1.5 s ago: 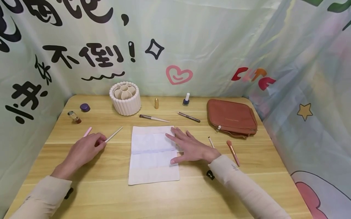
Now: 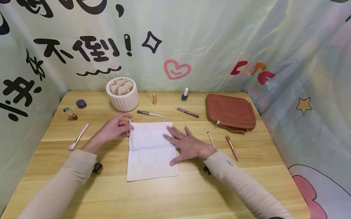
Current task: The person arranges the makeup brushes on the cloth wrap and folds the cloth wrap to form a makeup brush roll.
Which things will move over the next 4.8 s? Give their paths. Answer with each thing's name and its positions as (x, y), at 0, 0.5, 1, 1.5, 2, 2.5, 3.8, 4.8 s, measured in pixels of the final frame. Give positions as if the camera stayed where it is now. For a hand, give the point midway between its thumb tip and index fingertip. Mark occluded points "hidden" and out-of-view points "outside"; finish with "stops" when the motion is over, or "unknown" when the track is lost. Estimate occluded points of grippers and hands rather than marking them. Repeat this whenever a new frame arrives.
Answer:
white brush with gray tip: (131, 134) (135, 149) stops
pink brush with silver ferrule: (79, 137) (79, 137) (79, 137) (79, 137) (81, 136) (102, 125) (147, 148) (149, 156)
left hand: (134, 122) (139, 138) (135, 134) (87, 134) (75, 143) (96, 127) (151, 140) (150, 143)

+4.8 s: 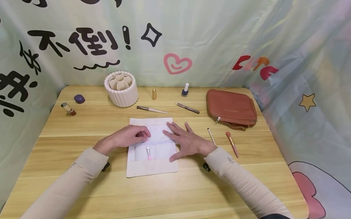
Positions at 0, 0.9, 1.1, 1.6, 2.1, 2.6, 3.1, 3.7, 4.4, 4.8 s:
cream brush with dark head: (152, 110) (152, 110) (152, 110) (152, 110) (152, 110) (151, 109) (154, 105) (160, 121) (153, 141) (153, 146)
left hand: (150, 140) (142, 141) (139, 143) unknown

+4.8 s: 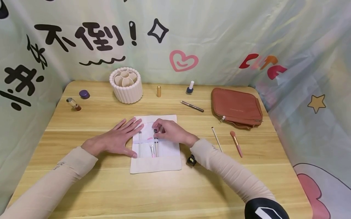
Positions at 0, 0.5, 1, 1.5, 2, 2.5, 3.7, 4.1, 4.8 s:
thin white brush: (217, 139) (217, 139) (217, 139) (217, 139) (217, 143) (208, 133) (163, 135) (165, 144) (164, 144)
right hand: (156, 133) (158, 132) (195, 121) (216, 133) (217, 136) (209, 129) (163, 123) (164, 133) (173, 127)

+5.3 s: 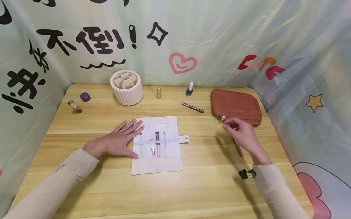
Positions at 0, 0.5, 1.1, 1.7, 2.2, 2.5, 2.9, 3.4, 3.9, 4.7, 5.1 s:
rose-gold brush with orange bristles: (238, 148) (237, 143) (224, 134) (177, 118) (168, 131) (168, 144) stops
black pencil-like brush: (192, 108) (192, 108) (192, 108) (192, 108) (192, 108) (192, 108) (192, 108) (192, 108) (192, 108) (185, 106) (178, 114)
right hand: (226, 125) (239, 141) (225, 128) (180, 110) (169, 124) (169, 135) (172, 128) (173, 132) (177, 123) (188, 108) (182, 107)

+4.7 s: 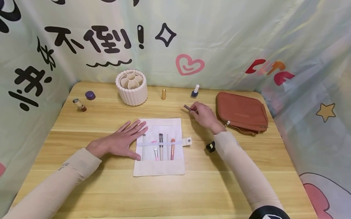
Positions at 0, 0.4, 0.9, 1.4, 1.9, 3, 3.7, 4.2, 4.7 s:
white cloth brush wrap: (160, 147) (160, 147) (160, 147) (160, 147) (160, 147) (160, 147) (160, 147) (164, 144) (168, 140)
black pencil-like brush: (191, 110) (185, 118) (181, 129) (180, 125) (179, 139) (178, 150) (177, 120) stops
right hand: (193, 111) (187, 109) (182, 120) (181, 118) (178, 127) (178, 141) (177, 150) (189, 144) (192, 140)

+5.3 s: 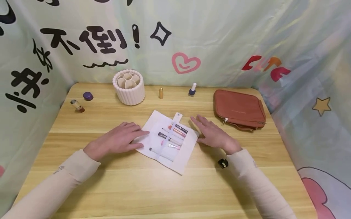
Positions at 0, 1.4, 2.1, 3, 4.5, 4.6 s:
white cloth brush wrap: (167, 141) (168, 137) (167, 130) (168, 128) stops
left hand: (147, 140) (153, 154) (145, 138) (148, 130) (149, 127) (149, 126)
right hand: (197, 129) (194, 156) (193, 132) (192, 129) (194, 125) (194, 124)

